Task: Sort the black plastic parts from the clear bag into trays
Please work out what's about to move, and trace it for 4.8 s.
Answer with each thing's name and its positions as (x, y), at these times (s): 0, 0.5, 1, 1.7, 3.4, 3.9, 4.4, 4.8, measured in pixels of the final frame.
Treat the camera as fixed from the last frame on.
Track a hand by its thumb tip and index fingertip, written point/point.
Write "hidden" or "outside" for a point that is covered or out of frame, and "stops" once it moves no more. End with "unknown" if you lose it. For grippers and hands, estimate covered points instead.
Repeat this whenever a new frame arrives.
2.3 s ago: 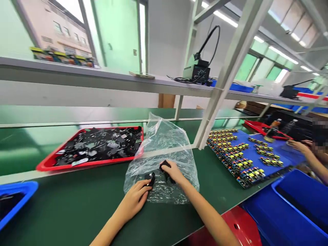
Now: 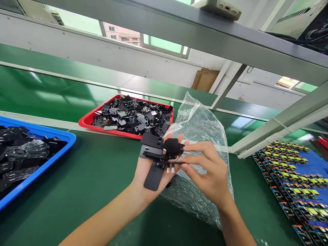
handful of flat black plastic plates: (156, 157) (150, 158) (147, 156) (154, 161) (112, 133) (117, 132) (135, 147) (123, 143)
small black plastic plates: hidden (181, 148) (177, 152) (189, 167) hidden hidden outside (175, 162)
left hand: (162, 142)/(169, 134) (148, 140)/(158, 132) (144, 138)/(157, 131) (154, 146)/(163, 136) (98, 146)/(121, 115) (105, 123)/(125, 108) (129, 131)/(143, 120) (116, 127)/(132, 117)
right hand: (185, 161)/(183, 162) (188, 145)/(181, 147) (179, 159)/(175, 144) (192, 151)/(185, 144) unknown

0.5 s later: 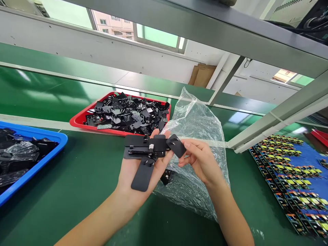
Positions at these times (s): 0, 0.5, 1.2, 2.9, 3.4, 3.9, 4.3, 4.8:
handful of flat black plastic plates: (145, 157) (141, 155) (149, 161) (102, 132) (107, 132) (127, 147) (115, 143) (116, 139)
small black plastic plates: (176, 146) (172, 150) (184, 166) hidden hidden outside (170, 161) (182, 149)
left hand: (142, 139)/(153, 130) (138, 137)/(151, 129) (149, 145)/(158, 134) (86, 147)/(111, 113) (93, 122)/(114, 106) (120, 130)/(135, 119) (106, 127)/(123, 116) (108, 123)/(121, 113)
right hand: (183, 143)/(176, 145) (174, 158)/(170, 142) (187, 149)/(180, 142) unknown

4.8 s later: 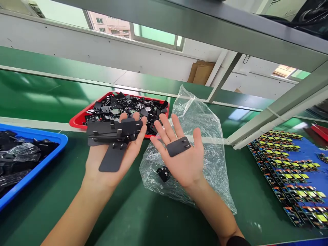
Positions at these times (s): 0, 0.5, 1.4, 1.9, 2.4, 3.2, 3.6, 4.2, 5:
handful of flat black plastic plates: (114, 139) (131, 148) (136, 157) (140, 158) (147, 161) (134, 153) (135, 152) (134, 152) (138, 152)
small black plastic plates: (178, 146) (184, 146) (186, 144) (190, 139) (198, 139) (173, 153) (182, 150) (179, 144) (191, 135)
left hand: (105, 122)/(118, 113) (127, 133)/(141, 123) (134, 137)/(148, 126) (143, 139)/(152, 131) (154, 143)/(161, 136) (139, 136)/(145, 129) (142, 137)/(149, 128) (139, 137)/(147, 126) (146, 139)/(151, 133)
right hand: (198, 126)/(175, 115) (180, 132)/(173, 136) (168, 144)/(165, 134) (186, 133)/(184, 127) (198, 124)/(198, 124) (166, 145)/(163, 150) (170, 142)/(168, 141) (162, 148)/(162, 135) (196, 121)/(187, 123)

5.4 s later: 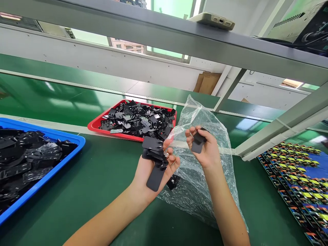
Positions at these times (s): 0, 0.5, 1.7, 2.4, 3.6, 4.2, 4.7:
handful of flat black plastic plates: (155, 159) (164, 169) hidden (166, 160) (165, 159) (123, 138) (107, 131)
small black plastic plates: (199, 141) (186, 148) (181, 153) (194, 142) (187, 161) (174, 155) (164, 152)
left hand: (163, 149)/(168, 143) (173, 157)/(174, 158) unknown
right hand: (197, 131)/(198, 130) (172, 155)/(169, 148) (175, 155)/(169, 147) (186, 141)/(183, 139) (184, 161)/(180, 163) (167, 158)/(164, 155) (136, 171)/(132, 168)

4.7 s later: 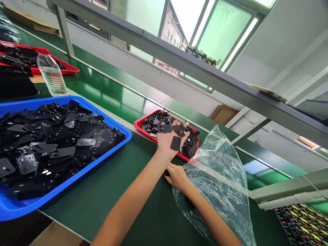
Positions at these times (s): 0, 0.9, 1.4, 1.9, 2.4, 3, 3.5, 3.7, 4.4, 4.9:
handful of flat black plastic plates: (173, 134) (186, 152) (176, 137) (180, 136) (187, 185) (185, 193) (189, 198) (191, 197) (191, 195) (190, 194)
small black plastic plates: (207, 166) (193, 155) (193, 122) hidden hidden hidden hidden hidden hidden hidden
left hand: (168, 122)/(174, 116) (186, 144)/(193, 138) (171, 128)/(179, 123) (176, 126)/(185, 120) (193, 169)/(198, 170) (189, 175)/(200, 183) (192, 179)/(206, 192) (193, 179)/(208, 192) (193, 178)/(206, 190) (192, 175)/(207, 187)
right hand: (168, 174)/(164, 170) (194, 159)/(184, 152) (189, 121)/(202, 110) (216, 177)/(211, 175) (218, 199)/(213, 195) (205, 211)/(209, 196) (207, 210)/(207, 198) (207, 208)/(207, 197) (211, 202)/(214, 196) (220, 202)/(219, 199)

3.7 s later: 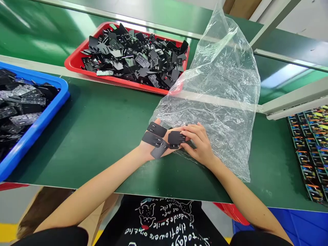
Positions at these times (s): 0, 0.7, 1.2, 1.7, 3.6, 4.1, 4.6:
clear plastic bag: (216, 99) (216, 99) (216, 99) (216, 99) (216, 99) (212, 114) (207, 111)
handful of flat black plastic plates: (161, 138) (161, 137) (160, 136) (157, 143) hidden hidden hidden
small cluster of black plastic parts: hidden hidden hidden hidden hidden (173, 134) (173, 124)
right hand: (183, 143)/(181, 134) (187, 137)/(191, 130) (197, 135)/(196, 132) (164, 128)/(162, 128) unknown

